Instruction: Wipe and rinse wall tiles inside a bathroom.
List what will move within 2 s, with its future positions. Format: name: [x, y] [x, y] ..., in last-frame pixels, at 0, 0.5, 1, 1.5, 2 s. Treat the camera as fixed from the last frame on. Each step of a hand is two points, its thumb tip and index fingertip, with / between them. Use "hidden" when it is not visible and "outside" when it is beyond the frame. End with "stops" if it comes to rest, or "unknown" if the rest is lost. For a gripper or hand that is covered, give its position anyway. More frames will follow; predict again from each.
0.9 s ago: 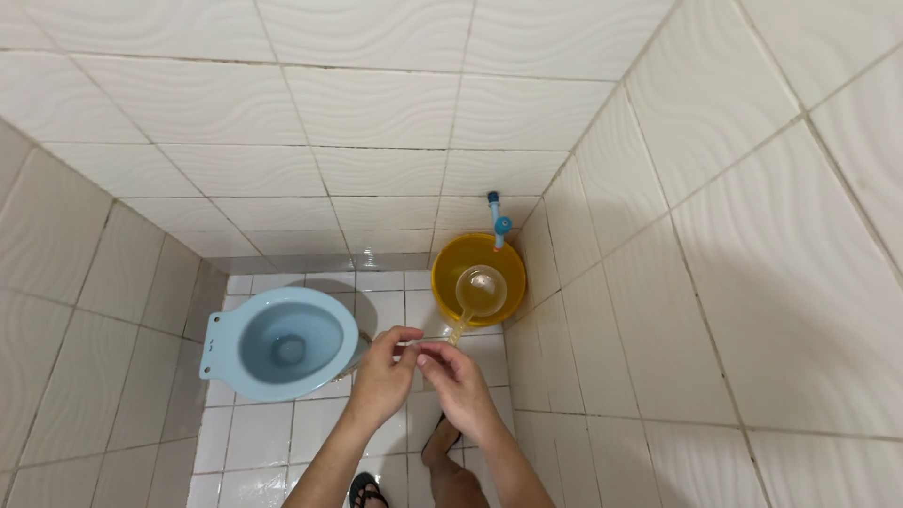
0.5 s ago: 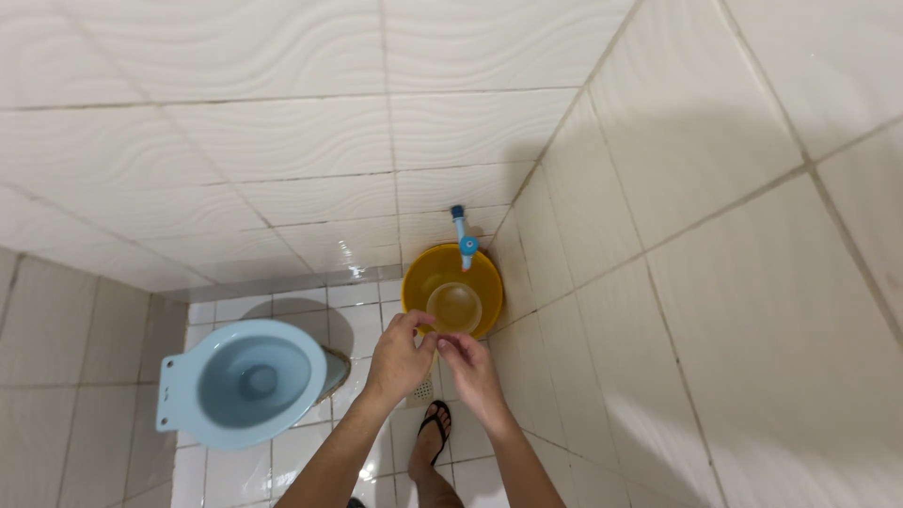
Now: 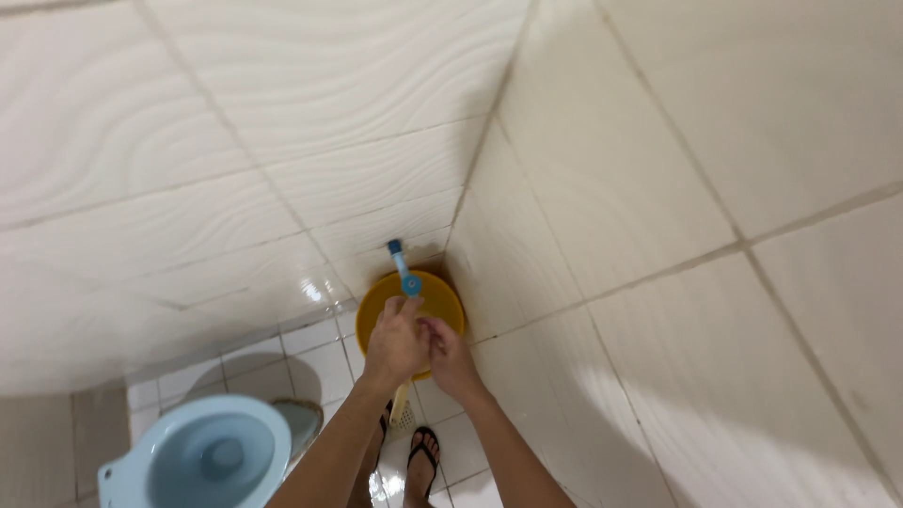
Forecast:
small pale cleaning pad: [450, 345] [519, 337] [495, 315] [489, 347] [573, 426]
blue faucet knob: [411, 284] [527, 307] [489, 291] hidden hidden
left hand: [424, 327]/[419, 298] [507, 326]/[536, 305] [489, 305]/[485, 286] [456, 306]/[453, 281] [576, 426]/[576, 406]
right hand: [426, 335]/[416, 322] [512, 345]/[519, 330] [493, 321]/[501, 308] [484, 345]/[489, 334] [572, 445]/[576, 434]

